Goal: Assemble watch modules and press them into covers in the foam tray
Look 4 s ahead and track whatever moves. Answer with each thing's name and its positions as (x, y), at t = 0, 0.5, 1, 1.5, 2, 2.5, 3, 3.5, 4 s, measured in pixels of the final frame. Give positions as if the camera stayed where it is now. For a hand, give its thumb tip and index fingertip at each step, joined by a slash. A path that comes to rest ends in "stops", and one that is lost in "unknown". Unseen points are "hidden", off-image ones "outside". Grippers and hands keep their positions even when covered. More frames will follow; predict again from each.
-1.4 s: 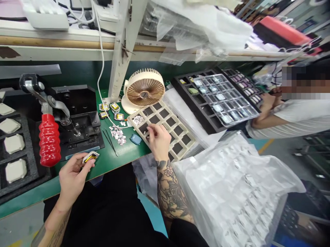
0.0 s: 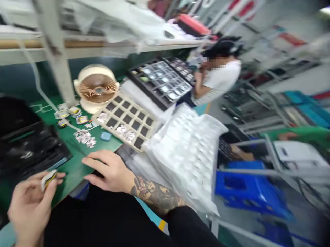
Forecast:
watch module with yellow battery: (49, 180) (52, 176) (54, 172) (59, 169) (56, 170) (56, 170) (54, 182) (36, 192) hidden
white watch cover: hidden hidden (189, 123) (67, 165) (55, 168) (55, 167) (53, 180) (36, 190) hidden
watch with white cover fitted: hidden hidden hidden hidden hidden hidden outside (20, 176) (66, 162)
right hand: (88, 177)/(84, 162) (189, 132)/(187, 128) (195, 125)/(189, 119) (75, 167)/(66, 163) (64, 167)/(58, 160) (34, 167)/(21, 148) outside (51, 156)/(38, 156) (77, 161)/(60, 154)

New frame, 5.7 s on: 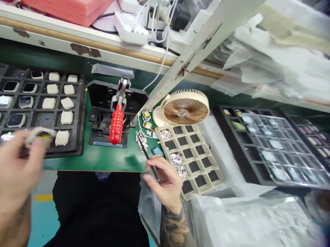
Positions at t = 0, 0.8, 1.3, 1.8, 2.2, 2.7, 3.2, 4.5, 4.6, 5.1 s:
black tweezers: (150, 161) (124, 163) (118, 159) (143, 162) (136, 162) (121, 157) (122, 161) (132, 158) stops
right hand: (147, 172)/(146, 162) (118, 156)/(115, 151) (114, 152)/(112, 147) (133, 158)/(131, 154) (127, 159)/(125, 153) (117, 155)/(113, 149) (116, 155)/(114, 150) (122, 154)/(120, 152) (122, 154)/(120, 152) (124, 155)/(123, 151)

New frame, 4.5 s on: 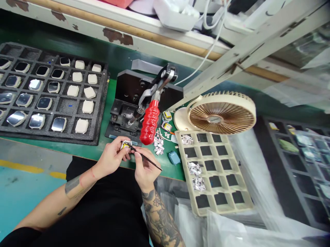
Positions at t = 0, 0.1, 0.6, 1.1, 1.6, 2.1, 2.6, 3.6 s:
black tweezers: (147, 159) (147, 159) (150, 159) (143, 154) (158, 154) (184, 103) (145, 147) (145, 147)
left hand: (130, 148)/(131, 142) (130, 148)/(131, 143) (130, 148)/(130, 141) (130, 149)/(129, 141) (126, 143)/(127, 137) (129, 146)/(128, 139) (129, 148)/(129, 145) (128, 149)/(127, 143)
right hand: (136, 153)/(135, 151) (137, 153)/(136, 150) (139, 155)/(139, 151) (137, 153)/(136, 151) (154, 152)/(151, 151) (183, 102)/(178, 97) (155, 151)/(149, 141) (187, 144)/(183, 144)

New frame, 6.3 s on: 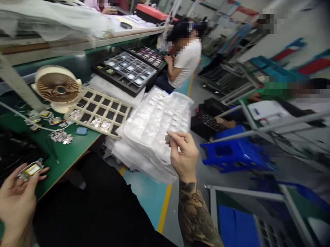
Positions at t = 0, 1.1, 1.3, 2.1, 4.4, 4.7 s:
watch module with yellow battery: (31, 170) (30, 173) (32, 173) (26, 179) hidden hidden
white watch cover: (168, 139) (28, 171) (31, 171) (25, 178) hidden hidden
left hand: (42, 173)/(25, 164) (26, 174)/(31, 165) (33, 174)/(35, 165) (25, 180)/(28, 174) outside outside
right hand: (170, 138)/(165, 132) (35, 167)/(29, 164) (33, 166)/(30, 168) unknown

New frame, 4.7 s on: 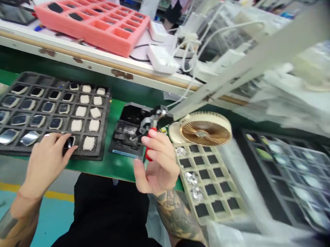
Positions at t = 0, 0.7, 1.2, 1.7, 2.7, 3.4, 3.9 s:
black tweezers: (149, 161) (159, 161) (165, 176) (178, 185) (178, 175) outside (176, 167)
watch module with yellow battery: (69, 142) (108, 154) (135, 162) (147, 168) (145, 164) (149, 166) (139, 167)
right hand: (143, 157)/(148, 156) (156, 176)/(151, 170) (160, 175)/(159, 170) (160, 177)/(162, 174) (168, 172)/(167, 168) (303, 229)/(270, 225) (172, 174)/(170, 167)

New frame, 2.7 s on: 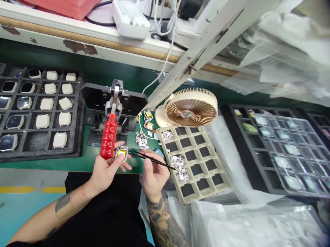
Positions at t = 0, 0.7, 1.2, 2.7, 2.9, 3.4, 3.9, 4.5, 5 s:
black tweezers: (153, 161) (281, 236) (154, 153) (132, 145) stops
watch module with yellow battery: (122, 153) (128, 154) (119, 156) (119, 158) (124, 158) (122, 160) (122, 162) (118, 160) (138, 173)
left hand: (126, 154)/(124, 142) (130, 154)/(128, 149) (120, 157)/(118, 151) (122, 160)/(122, 158) (125, 160)/(125, 160) (124, 160)/(123, 164) (126, 164)/(123, 167) (125, 161)/(117, 168) (144, 179)/(138, 165)
right hand: (147, 158)/(145, 155) (278, 203)/(245, 200) (153, 158)/(150, 152) (155, 150)/(154, 146) (139, 153)/(136, 150) (122, 166)/(123, 152) (121, 167)/(124, 155) (117, 168)/(118, 155) (191, 228)/(203, 216)

